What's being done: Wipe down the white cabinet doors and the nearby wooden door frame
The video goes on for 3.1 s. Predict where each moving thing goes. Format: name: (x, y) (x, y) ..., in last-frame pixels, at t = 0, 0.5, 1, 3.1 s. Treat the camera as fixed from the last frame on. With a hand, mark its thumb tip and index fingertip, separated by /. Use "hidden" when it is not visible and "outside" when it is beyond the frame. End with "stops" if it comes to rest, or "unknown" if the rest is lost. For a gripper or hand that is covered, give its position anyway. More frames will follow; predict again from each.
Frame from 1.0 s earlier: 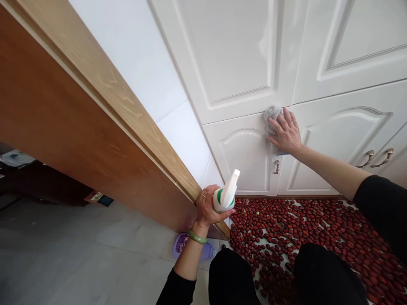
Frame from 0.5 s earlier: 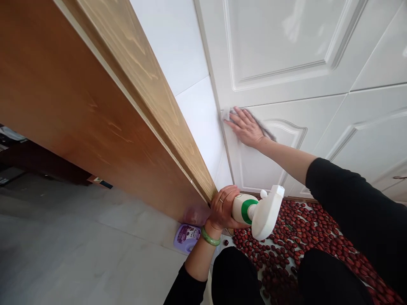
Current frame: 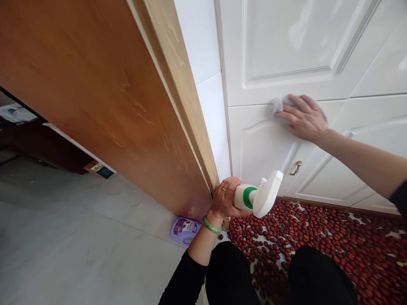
gray cleaning cloth: (293, 108) (248, 116) (274, 143) (268, 132)
left hand: (257, 211)/(243, 183) (257, 217)/(242, 185) (257, 210)/(242, 182) (268, 205)/(251, 196)
right hand: (283, 122)/(272, 115) (245, 124)/(233, 122) (275, 149)/(263, 151) (254, 143)/(254, 129)

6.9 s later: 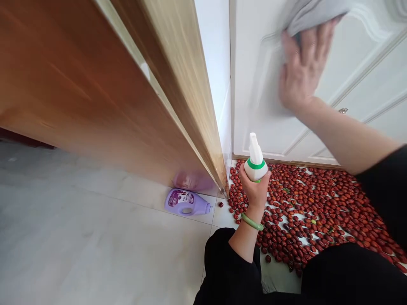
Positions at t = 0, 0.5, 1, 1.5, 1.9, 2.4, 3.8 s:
white and green spray bottle: (256, 164) (257, 164) (249, 162) (254, 160) (254, 161) (254, 161) (240, 169)
gray cleaning cloth: (315, 19) (244, 126) (275, 105) (328, 67) (295, 99) (292, 140) hidden
left hand: (270, 171)/(248, 163) (273, 171)/(248, 163) (264, 169)/(241, 162) (271, 165)/(250, 160) (270, 165)/(249, 159) (270, 166)/(249, 161) (258, 175)/(232, 164)
right hand: (284, 62)/(285, 30) (240, 131)/(235, 128) unknown

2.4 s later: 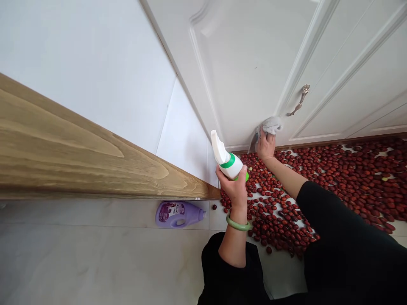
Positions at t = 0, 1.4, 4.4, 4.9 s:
white and green spray bottle: (229, 162) (212, 176) (229, 163) (230, 160)
gray cleaning cloth: (268, 129) hidden hidden (287, 167)
left hand: (245, 165)/(224, 162) (230, 179)/(205, 172) (247, 163)/(226, 161) (248, 163)/(227, 161)

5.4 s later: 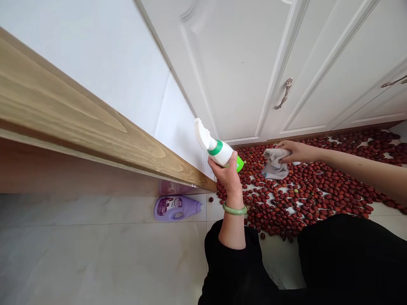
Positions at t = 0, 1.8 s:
white and green spray bottle: (218, 150) (230, 149)
gray cleaning cloth: (275, 164) (261, 138)
left hand: (235, 151)/(216, 152) (245, 149)/(228, 150)
right hand: (277, 162)/(276, 157) (265, 127)/(264, 129)

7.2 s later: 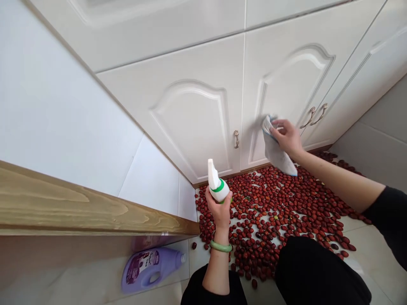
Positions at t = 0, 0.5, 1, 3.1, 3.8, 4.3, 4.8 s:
white and green spray bottle: (218, 186) (237, 190) (241, 184) (247, 105) (247, 105) (250, 102) (263, 182)
gray cleaning cloth: hidden (268, 107) (304, 64) (355, 26) (343, 54) (333, 62) (295, 134)
left hand: (231, 191)/(214, 187) (251, 193)/(233, 187) (253, 187)/(235, 181) (257, 118)/(245, 90) (259, 118)/(243, 88) (261, 118)/(244, 85) (279, 193)/(256, 172)

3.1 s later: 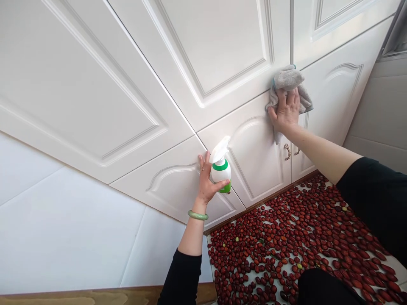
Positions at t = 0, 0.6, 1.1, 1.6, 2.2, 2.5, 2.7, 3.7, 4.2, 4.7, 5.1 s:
white and green spray bottle: (221, 169) (221, 170) (223, 167) (256, 238) (261, 251) (256, 258) (255, 261) (254, 254) (255, 254) (254, 255) (251, 259)
gray cleaning cloth: (288, 91) (292, 104) (285, 113) (287, 165) (277, 150) (265, 176) (265, 190) (265, 199) (295, 170) (276, 195) (254, 213)
left hand: (231, 180)/(217, 158) (232, 180)/(216, 155) (234, 179)/(216, 154) (272, 253)/(250, 223) (275, 263)/(257, 246) (270, 269)/(252, 252) (270, 272)/(251, 254) (269, 261)/(252, 247) (270, 261)/(253, 246) (269, 262)/(251, 248) (267, 267)/(249, 251)
right hand: (267, 108)/(275, 92) (267, 118)/(273, 103) (264, 124)/(269, 109) (272, 164)/(278, 157) (254, 156)/(261, 142) (247, 186)/(248, 179) (260, 197)/(261, 194) (262, 207)/(259, 201) (285, 173)/(291, 165) (263, 193)/(264, 186) (252, 211)/(250, 206)

